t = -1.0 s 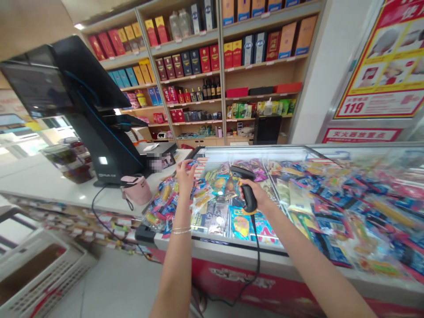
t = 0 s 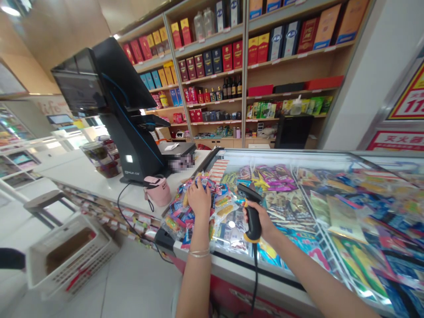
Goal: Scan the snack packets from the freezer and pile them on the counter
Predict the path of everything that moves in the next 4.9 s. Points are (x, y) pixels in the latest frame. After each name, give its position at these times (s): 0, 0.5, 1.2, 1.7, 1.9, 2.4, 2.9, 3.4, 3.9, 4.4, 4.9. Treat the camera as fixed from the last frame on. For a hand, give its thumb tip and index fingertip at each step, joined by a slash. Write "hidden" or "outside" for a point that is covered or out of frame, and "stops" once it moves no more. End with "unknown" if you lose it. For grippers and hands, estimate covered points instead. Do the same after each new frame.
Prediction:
black and yellow barcode scanner: (252, 208) (252, 209) (253, 212) (268, 212) (308, 220) outside outside outside outside (312, 202) (306, 206)
blue and clear snack packet: hidden hidden hidden hidden hidden (338, 182) (338, 182) (343, 184) (288, 179) (253, 179) (253, 183)
left hand: (206, 186)/(199, 178) (206, 187)/(199, 179) (205, 188)/(199, 179) (211, 180)/(205, 171) (229, 177)/(226, 168) (334, 186)/(332, 177) (358, 205)/(347, 191) (359, 205)/(352, 194) (294, 188)/(296, 179) (256, 182)/(254, 175) (254, 185)/(253, 174)
right hand: (245, 202)/(244, 206) (246, 202)/(245, 205) (244, 204)/(246, 209) (257, 203)/(260, 211) (294, 207)/(296, 216) outside outside outside outside (298, 194)/(304, 200) (293, 203)/(300, 209)

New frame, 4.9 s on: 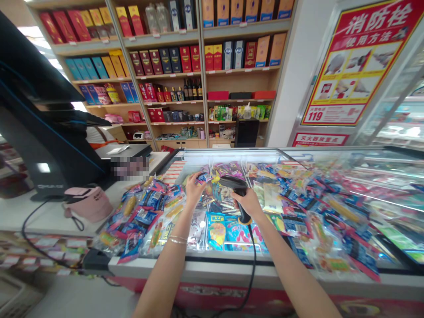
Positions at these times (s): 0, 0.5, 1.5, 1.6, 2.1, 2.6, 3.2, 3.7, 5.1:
black and yellow barcode scanner: (238, 194) (240, 196) (225, 188) (214, 190) (195, 202) (196, 203) (197, 204) (269, 188) (327, 200)
blue and clear snack packet: (203, 181) (204, 181) (173, 169) (158, 170) (147, 184) (145, 185) (145, 182) hidden hidden
left hand: (203, 182)/(202, 173) (204, 182)/(203, 173) (175, 172)/(172, 164) (161, 172)/(157, 164) (152, 181)/(147, 180) (151, 183)/(146, 182) (147, 178)/(145, 176) (207, 171)/(208, 168) (280, 195)/(285, 193)
right hand: (230, 194)/(234, 197) (230, 194)/(235, 198) (216, 186)/(220, 189) (205, 187)/(208, 190) (187, 197)/(190, 200) (187, 199)/(190, 203) (189, 199)/(193, 202) (261, 180)/(262, 184) (319, 190)/(318, 194)

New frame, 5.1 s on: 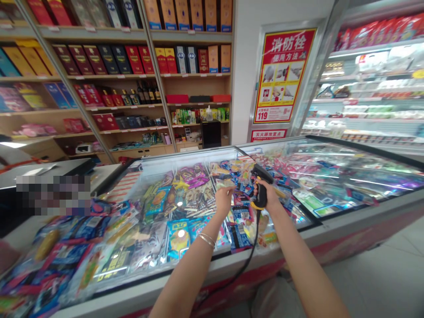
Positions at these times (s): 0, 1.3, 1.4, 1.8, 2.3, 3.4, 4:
black and yellow barcode scanner: (262, 186) (177, 198) (177, 201) (177, 203) (177, 203) (132, 220) (135, 221)
blue and pink snack packet: (227, 185) (143, 190) (144, 191) (145, 190) (144, 190) (42, 235) (59, 231)
left hand: (231, 190)/(236, 187) (129, 192)/(138, 184) (130, 192)/(138, 184) (132, 193)/(141, 185) (131, 193)/(140, 185) (49, 232)/(50, 223) (56, 234)/(62, 224)
right hand: (256, 180)/(256, 182) (167, 199)/(172, 203) (167, 201)/(172, 206) (167, 205)/(172, 208) (168, 205)/(173, 209) (121, 218)/(124, 220) (124, 218)/(127, 220)

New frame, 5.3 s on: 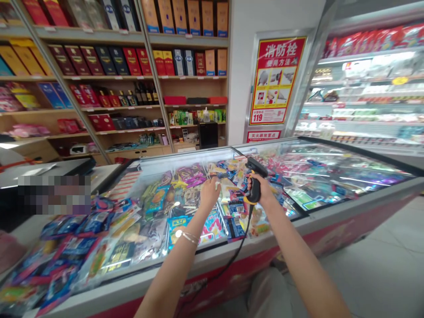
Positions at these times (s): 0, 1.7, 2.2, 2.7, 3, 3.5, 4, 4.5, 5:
black and yellow barcode scanner: (255, 180) (200, 180) (195, 189) (197, 188) (197, 187) (153, 202) (147, 213) stops
clear packet with yellow snack: (224, 184) hidden (169, 175) (172, 176) (168, 177) (61, 202) (66, 215) (72, 213) (68, 215)
right hand: (250, 174)/(250, 176) (194, 175)/(196, 177) (189, 183)/(192, 186) (192, 183)/(194, 186) (191, 183)/(194, 185) (146, 197)/(149, 199) (139, 209)/(142, 211) stops

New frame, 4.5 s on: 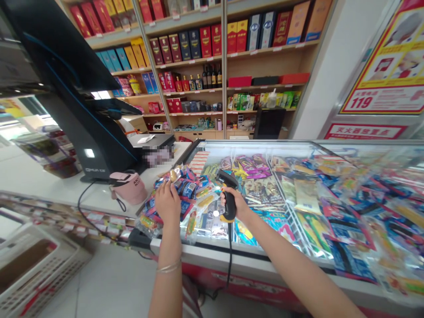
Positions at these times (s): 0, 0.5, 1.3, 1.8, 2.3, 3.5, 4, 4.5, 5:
black and yellow barcode scanner: (229, 194) (228, 196) (422, 202) outside (420, 215) (281, 187) (281, 191) (282, 191) (253, 186)
blue and pink snack packet: hidden hidden hidden (335, 209) (323, 206) (241, 169) (240, 170) (240, 171) (185, 161)
left hand: (172, 186)/(171, 180) (171, 184)/(170, 178) (325, 187)/(324, 177) (329, 213)/(332, 200) (326, 213)/(319, 194) (233, 167)/(239, 173) unknown
right hand: (222, 188)/(223, 190) (223, 186)/(224, 191) (415, 183)/(407, 188) outside/(411, 207) (423, 201)/(412, 205) (272, 188)/(275, 197) (272, 193)/(276, 196) (272, 190)/(276, 198) (248, 176)/(247, 182)

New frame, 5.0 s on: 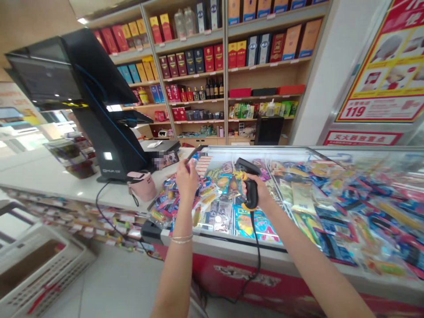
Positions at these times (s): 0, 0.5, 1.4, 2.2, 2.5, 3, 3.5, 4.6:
black and yellow barcode scanner: (250, 183) (230, 200) (233, 199) (256, 190) (314, 193) (397, 204) (399, 209) (336, 178)
blue and pink snack packet: (193, 162) (170, 181) (172, 183) (171, 181) hidden hidden hidden hidden
small yellow and blue snack packet: hidden hidden hidden hidden hidden hidden (322, 178) (249, 166)
left hand: (190, 162)/(189, 159) (174, 183)/(168, 177) (172, 185)/(168, 181) (168, 177)/(165, 176) (212, 162)/(211, 161) (322, 188)/(316, 182) (335, 185)/(321, 180) (250, 171)/(247, 165)
right hand: (245, 174)/(245, 180) (226, 192)/(225, 197) (229, 190)/(226, 193) (252, 180)/(250, 185) (309, 181)/(304, 184) (393, 191)/(385, 195) (402, 198)/(391, 201) (330, 166)/(324, 170)

